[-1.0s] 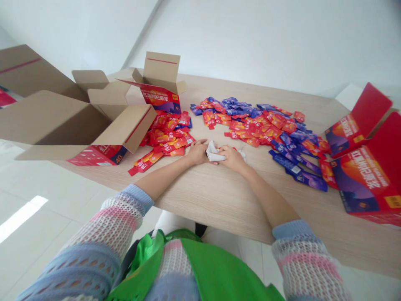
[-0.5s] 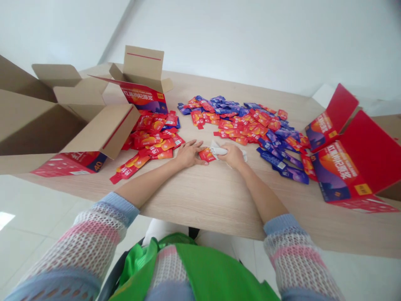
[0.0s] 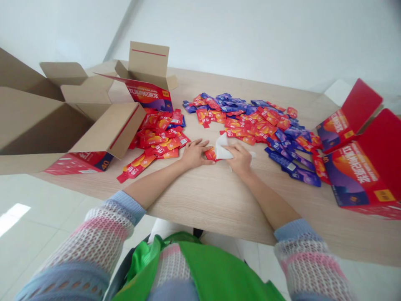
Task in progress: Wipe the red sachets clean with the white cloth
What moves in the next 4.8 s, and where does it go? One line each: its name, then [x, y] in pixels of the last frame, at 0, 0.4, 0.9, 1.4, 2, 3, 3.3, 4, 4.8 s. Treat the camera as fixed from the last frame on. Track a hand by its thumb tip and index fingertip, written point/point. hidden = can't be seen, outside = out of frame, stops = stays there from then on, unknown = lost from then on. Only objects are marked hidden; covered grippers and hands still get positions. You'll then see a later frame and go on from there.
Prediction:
white cloth: [224, 149] [218, 153] [233, 149] [222, 152] [234, 147] [231, 147] [239, 143] [232, 145] [223, 147]
left hand: [213, 162]/[213, 147] [207, 156]/[210, 145] [216, 163]/[212, 146] stops
right hand: [222, 155]/[221, 147] [213, 163]/[207, 152] [229, 150]/[229, 146] [224, 156]/[218, 149] [229, 150]/[232, 143] [225, 150]/[228, 148] [233, 145]/[235, 144] [229, 149]/[230, 147] [222, 154]/[219, 150]

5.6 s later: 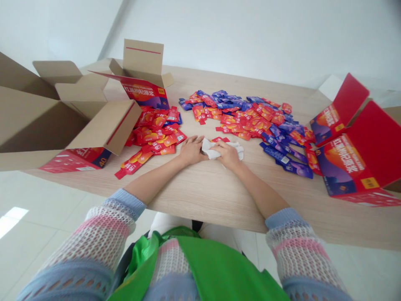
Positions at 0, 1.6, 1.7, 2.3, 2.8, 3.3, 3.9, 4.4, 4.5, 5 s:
white cloth: [216, 149] [231, 140] [231, 140] [214, 152] [225, 141] [243, 135] [224, 143] [231, 140] [226, 143] [218, 149]
red sachet: [215, 143] hidden hidden [211, 146] [213, 150] [216, 148] [214, 151] [217, 149] [215, 150] hidden
right hand: [215, 153]/[209, 149] [232, 142]/[230, 136] [232, 142]/[229, 136] [210, 156]/[209, 147] [220, 142]/[226, 143] [241, 137]/[244, 135] [220, 145]/[222, 144] [230, 142]/[230, 137] [226, 146]/[224, 139] [216, 156]/[211, 146]

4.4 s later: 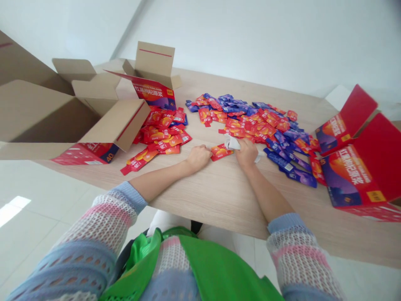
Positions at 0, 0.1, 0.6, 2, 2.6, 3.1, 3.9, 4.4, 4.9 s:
white cloth: [235, 144] [230, 146] [221, 152] [224, 154] [235, 146] [224, 152] [239, 144] [223, 153] [227, 148]
left hand: [209, 156]/[209, 158] [208, 155]/[208, 158] [208, 155]/[208, 157] [208, 150]/[209, 151] [205, 151]/[207, 151] [208, 151]/[212, 151] stops
right hand: [234, 146]/[234, 141] [230, 149]/[229, 142] [220, 159]/[215, 148] [224, 157]/[216, 150] [236, 149]/[233, 141] [224, 154]/[218, 146] [240, 147]/[239, 142] [224, 158]/[215, 150] [225, 151]/[224, 142]

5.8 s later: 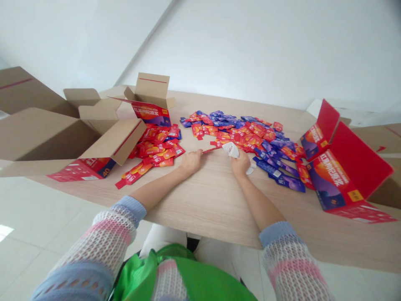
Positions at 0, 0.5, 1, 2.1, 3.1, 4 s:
white cloth: [233, 151] [211, 165] [224, 157] [221, 158] [215, 166] [210, 166]
red sachet: [211, 150] [202, 167] [208, 163] [206, 163] stops
left hand: [201, 157]/[202, 152] [201, 164]/[207, 164] [200, 160]/[207, 162] [199, 163]/[206, 163] [199, 164]/[205, 164] [199, 163]/[206, 161]
right hand: [235, 154]/[235, 150] [208, 171]/[202, 156] [223, 160]/[220, 152] [221, 161]/[215, 154] [212, 170]/[209, 168] [209, 173]/[199, 161]

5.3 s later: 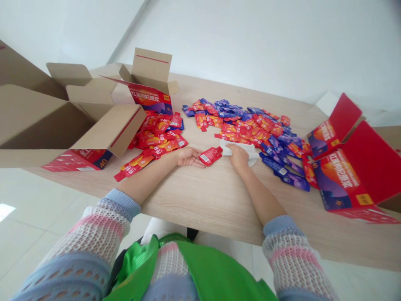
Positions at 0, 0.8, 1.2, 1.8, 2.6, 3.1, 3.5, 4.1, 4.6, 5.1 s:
white cloth: [232, 149] [226, 152] [219, 157] [217, 159] [234, 155] [216, 164] [214, 163] [231, 152] [213, 161] [230, 154]
red sachet: [211, 156] [209, 159] [207, 161] [206, 157] [210, 158] [209, 157] [210, 156] [211, 158] [203, 166] [212, 159]
right hand: [234, 154]/[225, 146] [227, 155]/[220, 152] [220, 161]/[212, 153] [210, 168]/[208, 169] [231, 154]/[227, 153] [213, 165]/[212, 161] [213, 167]/[210, 161] [230, 153]/[228, 148] [208, 169]/[202, 159] [227, 156]/[225, 149]

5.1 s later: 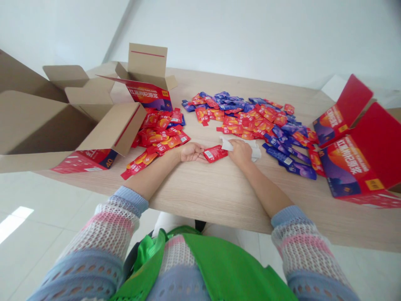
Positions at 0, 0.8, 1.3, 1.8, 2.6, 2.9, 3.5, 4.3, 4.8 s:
white cloth: [233, 146] [216, 155] [218, 156] [226, 149] [232, 144] [219, 150] [215, 155] [222, 154] [227, 150]
left hand: [205, 153]/[212, 152] [197, 146]/[206, 149] [205, 153]/[212, 151] [206, 153]/[213, 150] [206, 153]/[213, 150] [204, 140]/[211, 149] [206, 153]/[212, 150] stops
right hand: [230, 149]/[228, 142] [212, 169]/[202, 153] [216, 163]/[209, 160] [226, 152]/[222, 146] [232, 148]/[228, 140] [217, 160]/[211, 145] [213, 166]/[205, 163] [222, 161]/[217, 161] [225, 153]/[223, 147]

